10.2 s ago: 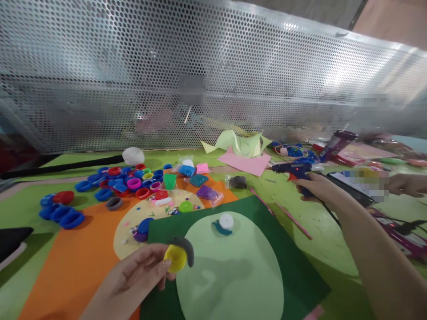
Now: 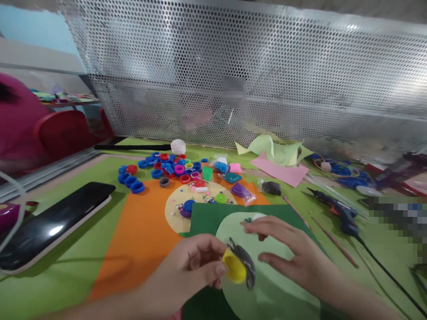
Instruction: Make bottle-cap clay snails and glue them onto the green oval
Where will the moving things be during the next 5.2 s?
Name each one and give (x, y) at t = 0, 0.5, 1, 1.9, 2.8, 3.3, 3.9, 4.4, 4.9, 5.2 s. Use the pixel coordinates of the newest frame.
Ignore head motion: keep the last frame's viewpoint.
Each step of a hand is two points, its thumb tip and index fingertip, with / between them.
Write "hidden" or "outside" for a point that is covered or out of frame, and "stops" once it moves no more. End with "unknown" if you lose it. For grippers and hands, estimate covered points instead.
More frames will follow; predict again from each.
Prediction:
yellow bottle-cap snail with black clay body: (239, 265) (251, 295) (278, 236) (252, 261) (249, 268) (243, 264) (244, 267) (245, 263) stops
left hand: (237, 262)/(226, 260) (241, 299)/(237, 283) (220, 263)/(225, 255) (222, 277)/(228, 238) (220, 277)/(228, 239) (213, 281)/(229, 234) (221, 299)/(237, 240) (219, 301)/(238, 252) (219, 290)/(234, 226) (222, 302)/(234, 231)
right hand: (258, 253)/(245, 234) (252, 302)/(240, 278) (285, 243)/(276, 230) (269, 249)/(251, 255) (269, 270)/(247, 267) (273, 270)/(250, 268) (266, 279)/(252, 281) (271, 273)/(248, 268) (265, 284)/(242, 281) (263, 272)/(241, 258)

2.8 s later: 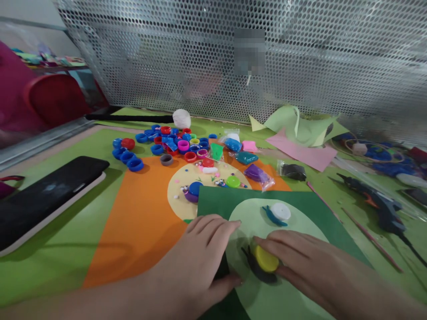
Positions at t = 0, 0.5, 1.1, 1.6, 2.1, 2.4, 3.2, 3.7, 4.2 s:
left hand: (232, 270)/(241, 229) (224, 275)/(244, 226) (233, 297)/(255, 236) (230, 299)/(254, 248) (230, 286)/(255, 222) (234, 301)/(255, 228) (232, 291)/(256, 227) (229, 290)/(251, 224) (229, 290)/(254, 228)
right hand: (290, 267)/(262, 260) (303, 276)/(269, 266) (290, 283)/(268, 277) (303, 283)/(267, 267) (293, 295)/(259, 280) (292, 281)/(259, 255) (266, 283)/(258, 223) (273, 277)/(266, 217) (299, 237)/(285, 208)

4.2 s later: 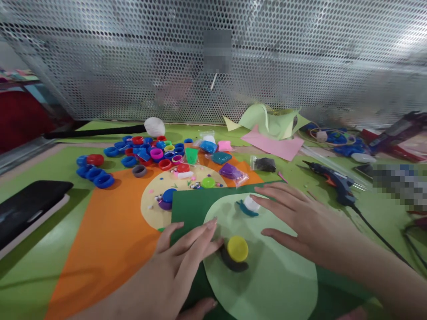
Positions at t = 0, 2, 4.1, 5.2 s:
right hand: (264, 226)/(253, 201) (253, 217)/(242, 204) (257, 205)/(251, 201) (252, 224)/(240, 204)

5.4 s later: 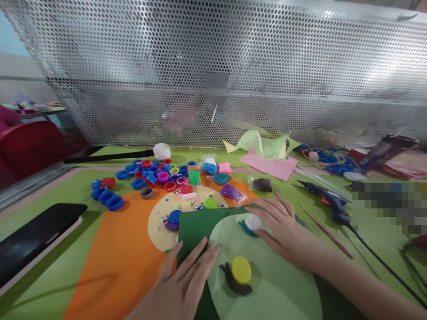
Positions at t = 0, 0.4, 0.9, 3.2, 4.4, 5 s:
plastic bag of black clay: (262, 185) (262, 185) (262, 185) (258, 180) (245, 208) (245, 205)
left hand: (209, 304)/(221, 248) outside/(224, 253) outside/(231, 257) unknown
right hand: (257, 227)/(246, 211) (271, 203)/(269, 209) (257, 231)/(251, 230) (256, 184)/(255, 173) (253, 240)/(251, 209) (254, 225)/(254, 232)

